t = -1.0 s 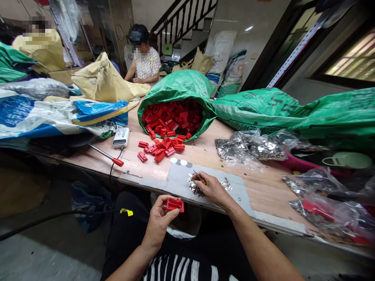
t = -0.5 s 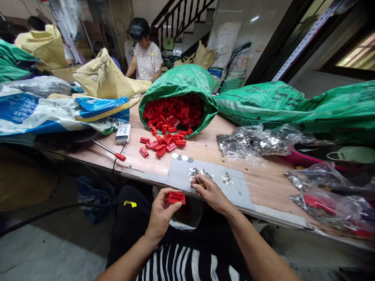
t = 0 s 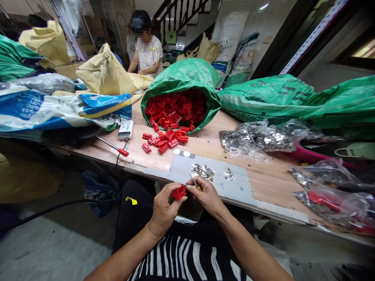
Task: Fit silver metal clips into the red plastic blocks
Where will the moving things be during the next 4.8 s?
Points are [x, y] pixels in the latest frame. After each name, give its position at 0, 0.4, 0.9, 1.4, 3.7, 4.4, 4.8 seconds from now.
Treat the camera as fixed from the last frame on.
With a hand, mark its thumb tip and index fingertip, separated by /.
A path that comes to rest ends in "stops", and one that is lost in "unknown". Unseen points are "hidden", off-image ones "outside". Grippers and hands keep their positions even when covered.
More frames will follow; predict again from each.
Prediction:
red plastic block: [179, 192] [181, 194] [180, 189] [182, 192] [180, 175] stops
small yellow-handled screwdriver: [196, 185] [197, 187] [197, 186] [196, 189] hidden [187, 184] [187, 183]
left hand: [184, 197]/[182, 186] [186, 198]/[187, 186] [184, 193]/[180, 179] [186, 198]/[183, 184] [186, 181]/[187, 168] [183, 182]/[185, 171] [183, 182]/[185, 171]

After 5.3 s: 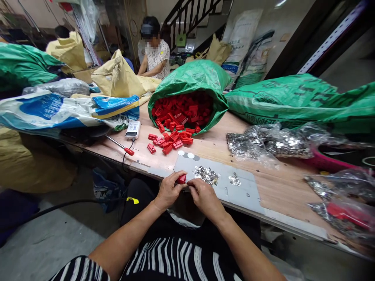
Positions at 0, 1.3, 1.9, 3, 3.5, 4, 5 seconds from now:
red plastic block: [182, 179] [185, 192] [184, 203] hidden hidden hidden hidden
red plastic block: [168, 148] [168, 148] [168, 148] [174, 171] [186, 204] [191, 206] [191, 199]
small yellow-handled screwdriver: [189, 184] hidden [205, 177] hidden [209, 191] [250, 181] [248, 173]
left hand: [185, 184]/[187, 174] [180, 183]/[185, 185] [185, 201]/[184, 197] [179, 192]/[174, 180] [188, 206]/[184, 193] [192, 210]/[188, 198] [193, 204]/[187, 193]
right hand: [191, 187]/[186, 186] [193, 192]/[183, 188] [202, 180]/[199, 177] [174, 173]/[177, 175] [206, 192]/[202, 194] [247, 182]/[243, 181] [243, 173]/[242, 173]

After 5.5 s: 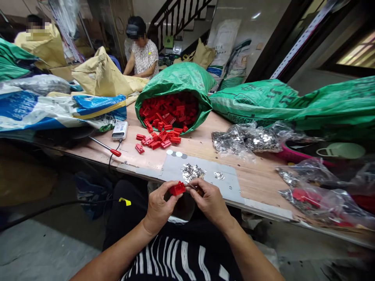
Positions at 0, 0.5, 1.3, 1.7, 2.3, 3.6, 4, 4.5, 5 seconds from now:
red plastic block: [178, 189] [176, 191] [179, 201] [183, 207] [176, 196] [170, 190] [170, 189] [168, 189] [165, 186]
small yellow-handled screwdriver: [194, 187] [191, 189] [192, 193] [196, 202] [200, 188] [184, 170] [184, 171] [181, 166] [184, 178]
left hand: [179, 193]/[179, 183] [179, 195]/[179, 185] [180, 204]/[185, 196] [186, 213]/[187, 202] [179, 202]/[174, 190] [174, 194]/[170, 184] [174, 194]/[170, 184] [173, 193]/[168, 183] [171, 190]/[168, 181]
right hand: [190, 188]/[189, 188] [186, 189]/[183, 191] [183, 197]/[188, 195] [189, 206]/[192, 202] [192, 191]/[191, 190] [183, 174]/[181, 174] [184, 172]/[182, 172] [181, 172]/[181, 172] [178, 179]/[177, 177]

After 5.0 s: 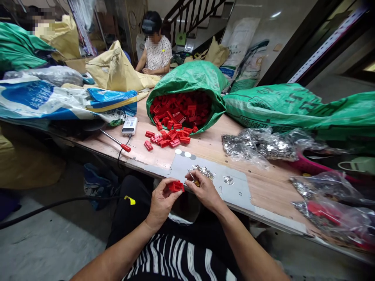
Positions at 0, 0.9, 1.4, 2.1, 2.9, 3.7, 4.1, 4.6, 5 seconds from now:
red plastic block: [176, 187] [179, 188] [181, 191] [178, 179] stops
small yellow-handled screwdriver: [194, 180] [195, 186] [195, 192] [189, 184] stops
left hand: [181, 191]/[177, 181] [182, 193]/[179, 180] [185, 197]/[183, 183] [182, 185]/[184, 172] [182, 185]/[185, 173] [180, 185]/[185, 176] [181, 185]/[184, 174] [182, 185]/[185, 174] [182, 187]/[182, 177]
right hand: [187, 181]/[186, 178] [189, 187]/[187, 187] [187, 191]/[188, 191] [189, 186]/[185, 182] stops

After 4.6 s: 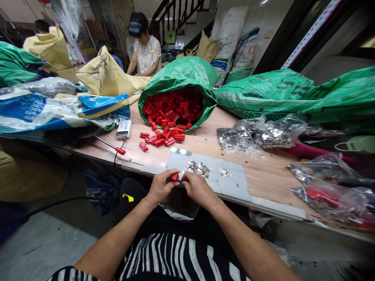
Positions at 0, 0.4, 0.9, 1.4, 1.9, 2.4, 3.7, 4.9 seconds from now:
red plastic block: [175, 177] [173, 178] [177, 183] [177, 186] [178, 187] hidden hidden hidden
red plastic block: [169, 141] [169, 141] [169, 141] [169, 141] [169, 141] [169, 141] [175, 159] [174, 209]
small yellow-handled screwdriver: [182, 181] [183, 181] hidden hidden hidden [196, 168] hidden [234, 171]
left hand: [178, 182]/[180, 171] [178, 184]/[178, 174] [173, 176]/[174, 179] [172, 177]/[178, 179] [172, 179]/[178, 180] [172, 196]/[167, 197] [169, 195]/[174, 191] [178, 198]/[180, 195]
right hand: [184, 182]/[182, 183] [185, 181]/[181, 180] [184, 188]/[177, 177] [185, 188]/[175, 180] [186, 183]/[178, 185] [193, 171]/[191, 171] [176, 156]/[176, 160] [232, 172]/[229, 172]

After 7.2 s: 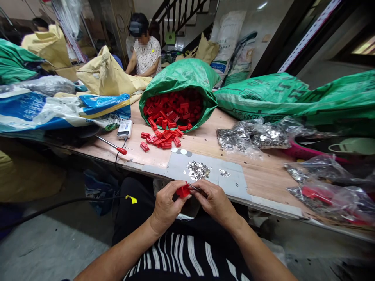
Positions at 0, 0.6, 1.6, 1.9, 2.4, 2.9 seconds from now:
red plastic block: [183, 191] [181, 191] [183, 191] [184, 195] [184, 198] [172, 183]
small yellow-handled screwdriver: [196, 189] [195, 188] [200, 186] [197, 188] [196, 191] [194, 171]
left hand: [189, 195]/[188, 185] [187, 195]/[184, 183] [188, 196]/[186, 183] [190, 199]/[188, 187] [190, 203]/[189, 191] [177, 188]/[173, 179]
right hand: [194, 190]/[190, 191] [191, 190]/[187, 190] [191, 186]/[194, 189] [188, 191]/[195, 191] [190, 195]/[193, 193] [191, 173]/[191, 175]

